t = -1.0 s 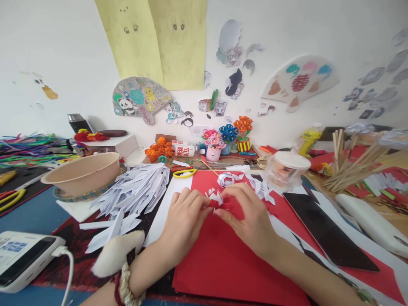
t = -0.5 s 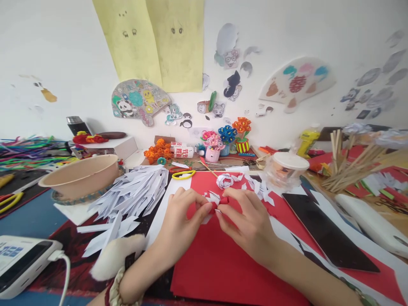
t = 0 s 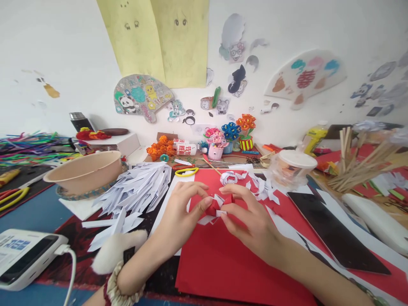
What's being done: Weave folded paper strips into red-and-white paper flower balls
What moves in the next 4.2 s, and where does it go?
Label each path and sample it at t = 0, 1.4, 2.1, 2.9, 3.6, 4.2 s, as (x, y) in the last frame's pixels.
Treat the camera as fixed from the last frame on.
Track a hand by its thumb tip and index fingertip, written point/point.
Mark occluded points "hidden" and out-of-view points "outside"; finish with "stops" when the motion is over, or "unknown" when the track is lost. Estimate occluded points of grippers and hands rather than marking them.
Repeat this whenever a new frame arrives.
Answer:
red-and-white paper flower ball: (214, 207) (209, 201) (217, 203) (214, 198) (215, 203) (212, 200)
left hand: (212, 197)/(210, 207) (206, 196)/(208, 205) (217, 212)/(220, 210) (207, 209)/(217, 210) (208, 215)/(213, 220) (215, 204)/(215, 211)
right hand: (226, 213)/(221, 217) (222, 206)/(220, 190) (226, 214)/(221, 214) (227, 213)/(214, 212) (224, 213)/(221, 223) (222, 209)/(223, 213)

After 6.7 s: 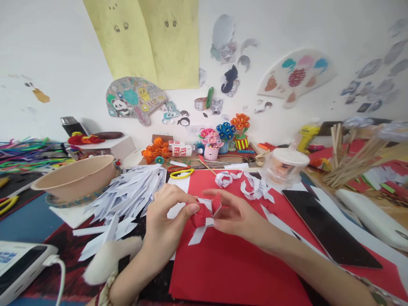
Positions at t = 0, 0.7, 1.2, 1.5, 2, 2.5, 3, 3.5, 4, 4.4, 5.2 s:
red-and-white paper flower ball: (203, 214) (205, 210) (207, 205) (208, 208) (207, 210) (208, 210) (209, 213) (215, 210) (217, 200) (216, 200) (213, 205)
left hand: (200, 203)/(198, 210) (196, 199)/(197, 195) (200, 204)/(198, 196) (199, 202)/(196, 195) (183, 222)/(197, 209) (187, 206)/(189, 200) (203, 203)/(191, 213) (208, 200)/(202, 214) (210, 205)/(206, 200) (211, 202)/(209, 209) (208, 197)/(206, 204)
right hand: (211, 225)/(205, 198) (213, 216)/(206, 197) (213, 213)/(206, 206) (213, 211)/(208, 209) (212, 212)/(205, 213) (214, 212)/(209, 202) (215, 208)/(208, 204) (211, 227)/(213, 190) (212, 212)/(220, 189) (207, 211)/(223, 196) (209, 209)/(213, 196)

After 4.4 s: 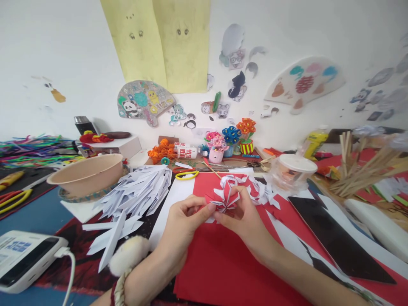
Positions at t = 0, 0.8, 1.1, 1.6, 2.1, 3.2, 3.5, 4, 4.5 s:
red-and-white paper flower ball: (222, 201) (219, 206) (219, 205) (219, 205) (219, 205) (220, 207) (214, 208) (215, 213) (216, 213)
left hand: (218, 204)/(214, 210) (215, 199)/(212, 206) (213, 201)/(213, 210) (215, 203)/(213, 208) (208, 194)/(209, 202) (216, 206)/(213, 199) (216, 210)/(216, 206) (219, 212)/(218, 209) (212, 211)/(221, 211)
right hand: (213, 212)/(229, 199) (215, 210)/(219, 198) (215, 210)/(220, 200) (214, 212)/(222, 204) (216, 211)/(224, 203) (212, 220)/(221, 199) (213, 217)/(213, 198) (219, 211)/(213, 207) (220, 210)/(216, 207)

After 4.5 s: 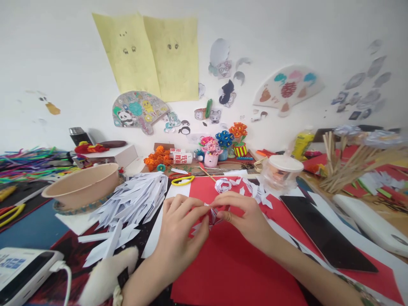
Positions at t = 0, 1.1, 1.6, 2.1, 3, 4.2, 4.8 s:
red-and-white paper flower ball: (210, 216) (211, 203) (208, 214) (208, 212) (210, 211) (220, 216) (218, 220)
left hand: (206, 214)/(214, 214) (207, 213)/(219, 213) (211, 233)/(212, 238) (210, 235)/(211, 242) (212, 227)/(212, 232) (220, 217)/(220, 222) (216, 210)/(216, 220)
right hand: (213, 213)/(210, 210) (223, 210)/(220, 216) (222, 228)/(224, 239) (225, 227)/(223, 237) (229, 219)/(221, 231) (230, 212)/(225, 223) (223, 208)/(226, 217)

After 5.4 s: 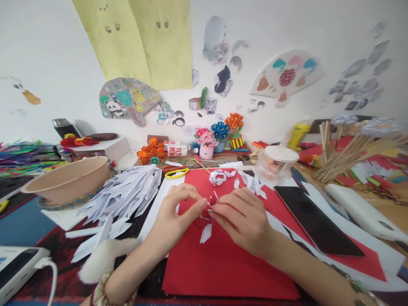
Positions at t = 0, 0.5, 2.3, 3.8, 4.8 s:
red-and-white paper flower ball: (209, 211) (213, 224) (210, 206) (205, 203) (201, 202)
left hand: (208, 199)/(203, 210) (204, 196)/(198, 211) (194, 203)/(201, 215) (209, 214)/(199, 189) (210, 213)/(196, 195)
right hand: (215, 210)/(213, 215) (226, 229)/(211, 235) (209, 214)/(204, 196) (212, 193)/(203, 188) (209, 203)/(208, 193)

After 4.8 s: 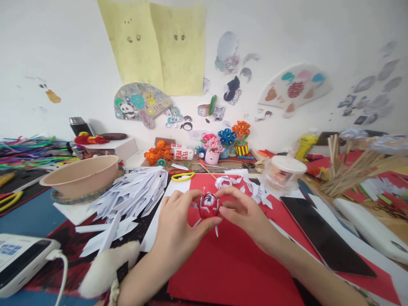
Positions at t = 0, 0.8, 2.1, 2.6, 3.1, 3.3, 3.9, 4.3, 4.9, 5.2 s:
red-and-white paper flower ball: (209, 206) (214, 203) (211, 200) (211, 204) (211, 205) (211, 204) (212, 205) (210, 200) (206, 184) (209, 187)
left hand: (217, 218)/(204, 198) (203, 217)/(209, 200) (200, 209)/(203, 192) (213, 213)/(216, 213) (210, 213)/(215, 213) (206, 212)/(216, 214) (210, 217)/(219, 216) (210, 214)/(216, 211) (198, 196)/(201, 200) (205, 200)/(205, 203)
right hand: (218, 208)/(216, 198) (225, 198)/(216, 192) (219, 203)/(219, 200) (219, 207)/(221, 206) (220, 214)/(212, 211) (223, 212)/(214, 213) (221, 216)/(216, 214) (223, 211)/(215, 208) (208, 194)/(209, 202) (213, 198)/(213, 204)

